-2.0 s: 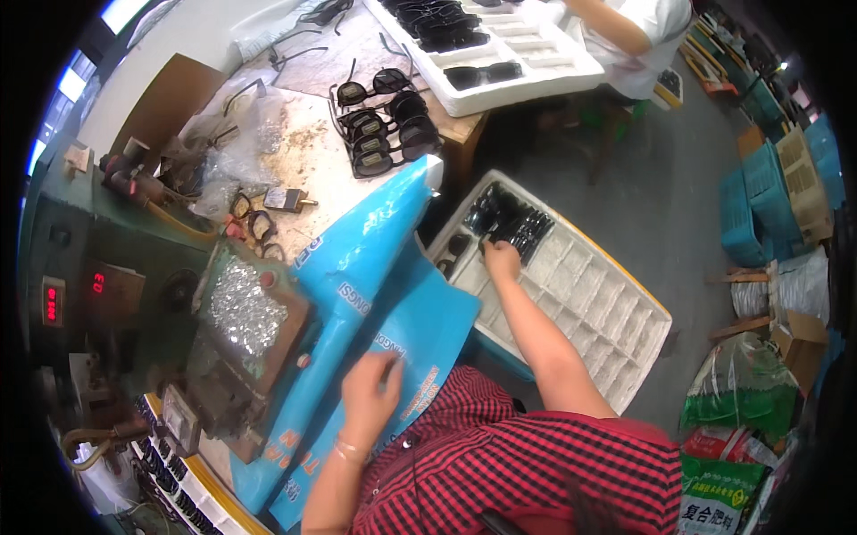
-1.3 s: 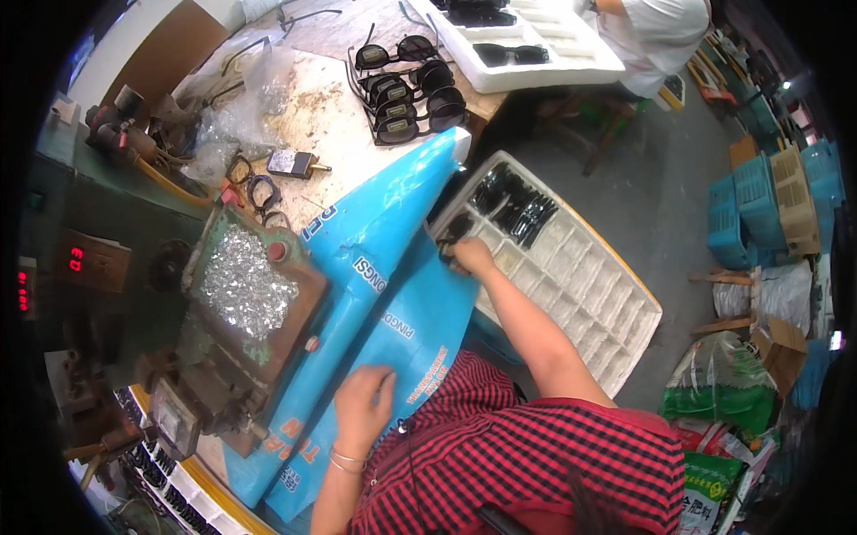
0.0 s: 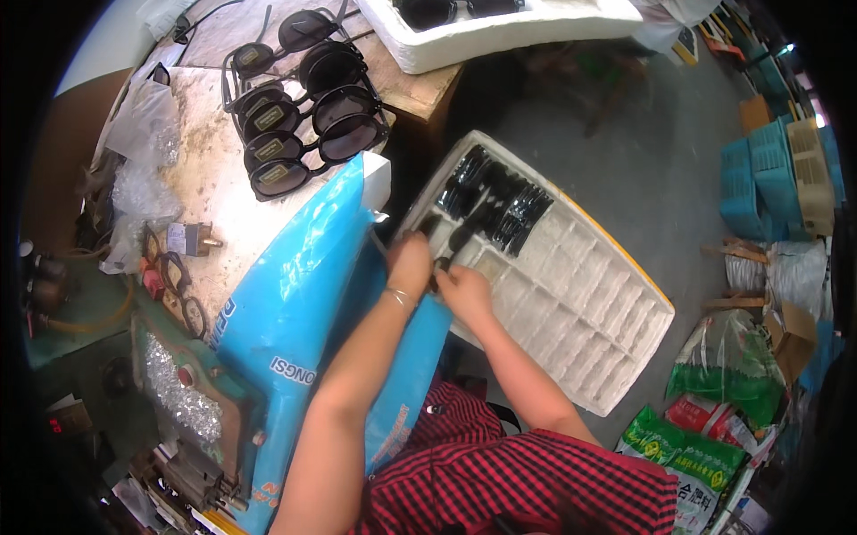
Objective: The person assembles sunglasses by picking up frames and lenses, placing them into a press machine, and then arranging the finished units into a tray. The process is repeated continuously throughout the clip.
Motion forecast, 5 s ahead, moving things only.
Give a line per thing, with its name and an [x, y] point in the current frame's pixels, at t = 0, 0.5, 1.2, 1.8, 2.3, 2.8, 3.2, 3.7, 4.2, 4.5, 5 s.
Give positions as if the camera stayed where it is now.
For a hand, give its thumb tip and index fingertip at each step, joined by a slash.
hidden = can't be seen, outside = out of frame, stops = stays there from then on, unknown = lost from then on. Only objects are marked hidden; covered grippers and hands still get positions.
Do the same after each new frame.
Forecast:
black sunglasses: [457, 242] [433, 231] hidden hidden hidden hidden hidden hidden hidden hidden hidden
black sunglasses: [427, 229] [422, 221] [412, 250] stops
round black sunglasses: hidden hidden hidden outside [278, 534] [233, 433] [240, 421] [211, 416] [298, 465] stops
left hand: [422, 252]/[418, 244] [409, 227]/[404, 223] [414, 423]/[406, 401] outside outside outside [222, 532]/outside outside outside outside unknown
right hand: [439, 272]/[447, 283] [415, 258]/[421, 264] [421, 252]/[427, 236] [434, 205]/[436, 198] [294, 353]/[284, 331] [194, 373]/[188, 369] [181, 362]/[176, 353] [166, 342]/[159, 330] [163, 355]/[157, 338] [185, 427]/[173, 410] [159, 491]/[124, 442]

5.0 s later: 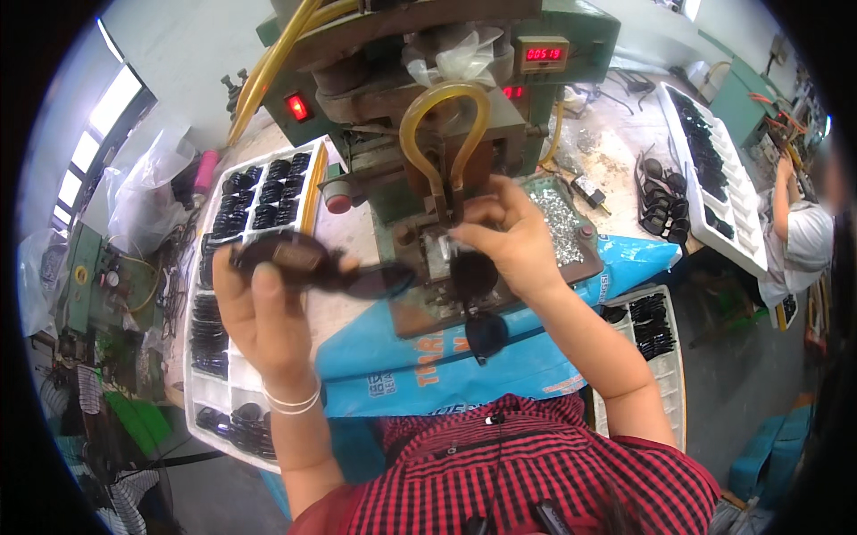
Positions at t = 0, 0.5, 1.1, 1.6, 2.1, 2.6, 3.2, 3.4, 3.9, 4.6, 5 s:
round black sunglasses: [328, 267] [415, 289] [506, 280] [518, 355] stops
bunch of black sunglasses: [249, 431] [249, 431] [249, 431] [249, 431] [272, 431] [239, 359] [272, 294] [263, 295] stops
black sunglasses with lens sticker: hidden hidden hidden hidden hidden [260, 438] [260, 438] [262, 439] [270, 442] [274, 301] [343, 188]
left hand: [268, 270]/[257, 231] [396, 302]/[392, 294] [477, 322]/[469, 329] [320, 383]/[324, 352] [268, 447]/[276, 414] [235, 369]/[237, 347] [267, 329]/[257, 276] [258, 434]/[258, 423] [276, 447]/[272, 435] [293, 315]/[261, 280] [357, 198]/[326, 170]
right hand: [461, 230]/[474, 180] [475, 262]/[469, 216] [554, 222]/[558, 214] [557, 209]/[555, 200] [547, 213]/[544, 201] [515, 194]/[519, 165] [576, 211]/[580, 190] [596, 230]/[588, 216] [561, 213]/[562, 193] [462, 227]/[484, 180] [455, 237]/[469, 193]

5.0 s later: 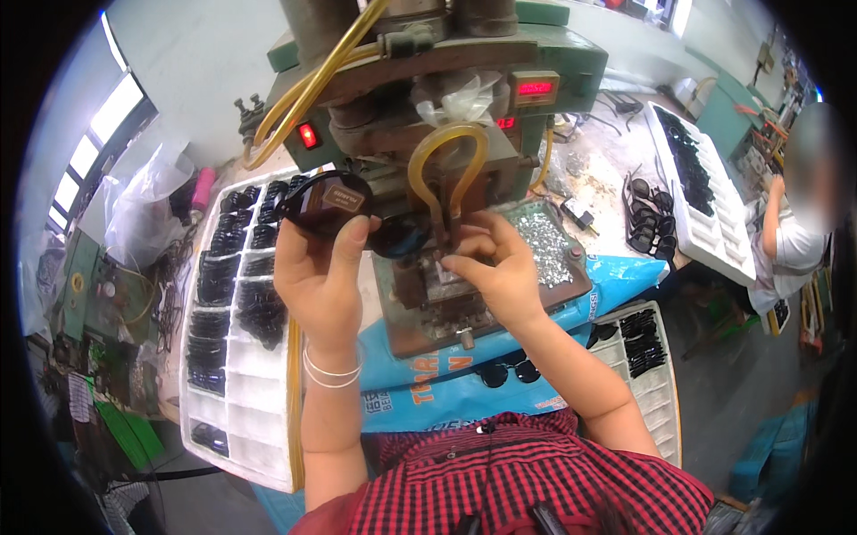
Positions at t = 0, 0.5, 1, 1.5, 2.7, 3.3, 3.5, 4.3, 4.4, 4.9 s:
black sunglasses with lens sticker: [355, 217] [358, 215] [482, 311] [478, 313] [479, 315] [347, 235] [343, 233] [502, 372] [496, 368] [469, 387]
left hand: [363, 224]/[334, 197] [360, 213]/[339, 187] [473, 329]/[478, 328] [472, 337]/[474, 319] [449, 315]/[496, 330] [364, 209]/[375, 208] [356, 201]/[379, 203] [486, 379]/[491, 371] [481, 376]/[485, 371] [468, 391]/[475, 376]
right hand: [451, 261]/[464, 218] [456, 252]/[472, 209] [542, 270]/[548, 264] [511, 241]/[510, 230] [468, 249]/[488, 200] [455, 254]/[475, 211] [452, 256]/[468, 214] [523, 365]/[543, 341] [515, 365]/[523, 343] [531, 403]/[529, 384]

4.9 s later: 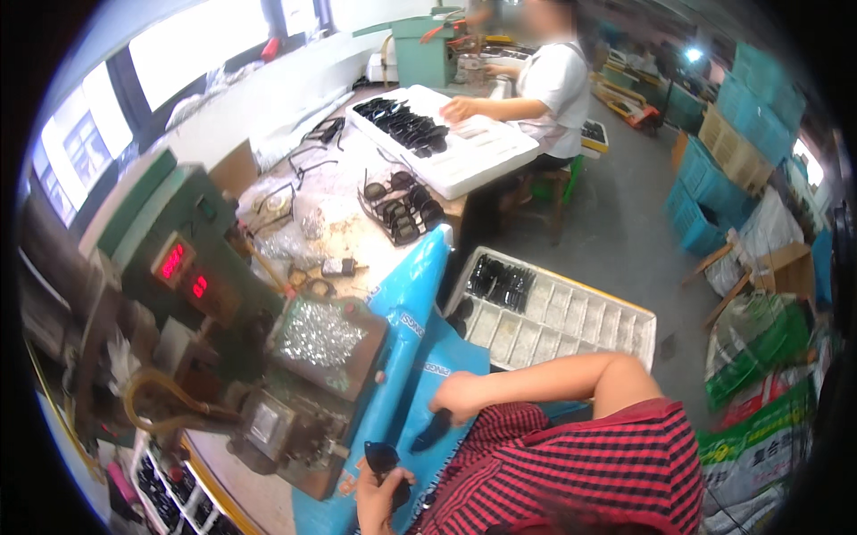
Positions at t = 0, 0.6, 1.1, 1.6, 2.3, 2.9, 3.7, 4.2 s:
round black sunglasses: [434, 428] [439, 433] [470, 340] [481, 329] hidden hidden hidden hidden
black sunglasses with lens sticker: [387, 472] [437, 415] [470, 329] [481, 325] hidden hidden hidden hidden
round black sunglasses: hidden hidden hidden hidden hidden [244, 528] [353, 428] [347, 422]
left hand: [398, 470]/[392, 455] [451, 421]/[457, 414] [481, 333]/[469, 330] [483, 337]/[472, 327] [395, 404]/[384, 387] outside/[221, 519] [320, 466]/[313, 460] [322, 460]/[314, 452]
right hand: [458, 423]/[442, 413] [447, 395]/[425, 357] [506, 353]/[506, 350] [491, 343]/[491, 337] [451, 386]/[437, 378] [412, 410]/[407, 406] [333, 334]/[328, 330] [300, 346]/[294, 343]

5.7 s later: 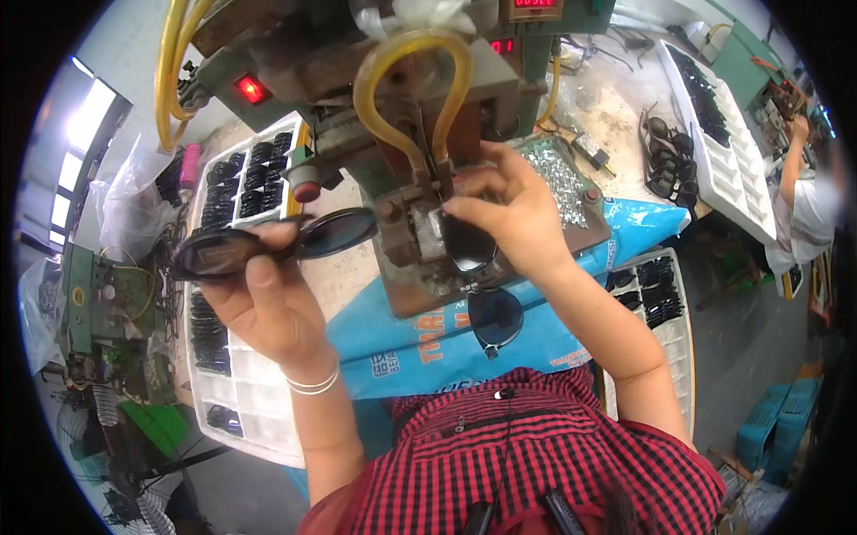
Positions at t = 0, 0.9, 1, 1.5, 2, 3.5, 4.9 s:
oval black sunglasses: [279, 243] [516, 271] [500, 268] [492, 338] stops
round black sunglasses: hidden hidden hidden [260, 300] [233, 254] [477, 278] [548, 306]
left hand: [266, 252]/[232, 217] [502, 291]/[504, 291] [489, 298]/[496, 290] [257, 294]/[264, 276] [229, 274]/[226, 263] [484, 297]/[490, 291] [363, 348]/[360, 327]
right hand: [454, 204]/[469, 149] [577, 195]/[573, 184] [564, 186]/[559, 174] [550, 186]/[550, 175] [467, 190]/[472, 153] [556, 177]/[553, 166] [547, 188]/[550, 178]

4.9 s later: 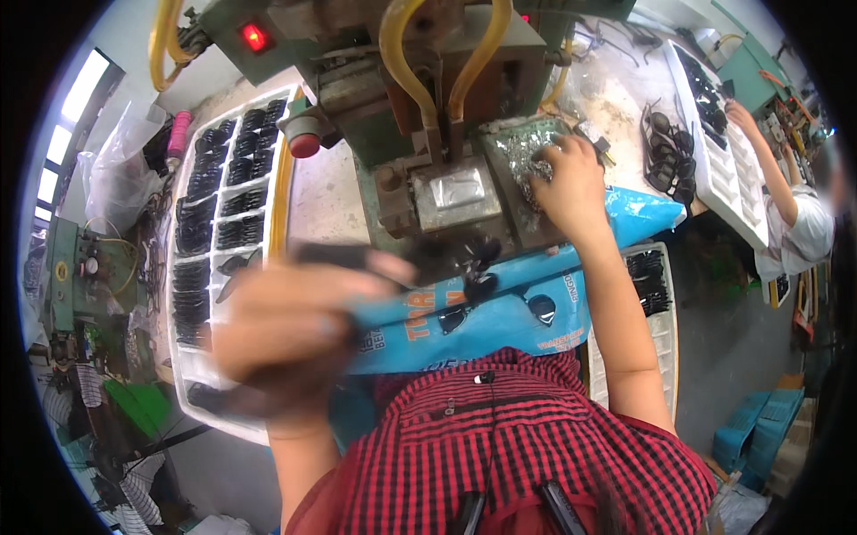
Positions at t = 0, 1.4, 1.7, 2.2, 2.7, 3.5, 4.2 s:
black sunglasses with lens sticker: [301, 314] [289, 136] [412, 218] [479, 248] [479, 255] stops
round black sunglasses: hidden [235, 283] [235, 283] [235, 283] [235, 283] [254, 230] [457, 255]
left hand: [355, 322]/[351, 298] [253, 153]/[234, 119] [410, 253]/[405, 237] [458, 265]/[467, 271] [271, 258]/[268, 248] [255, 234]/[241, 219] [437, 272]/[440, 273]
right hand: [543, 168]/[546, 158] [446, 180]/[461, 139] [532, 189]/[529, 166] [521, 178]/[520, 167] [548, 164]/[547, 153] [458, 169]/[468, 129] [509, 182]/[509, 162]

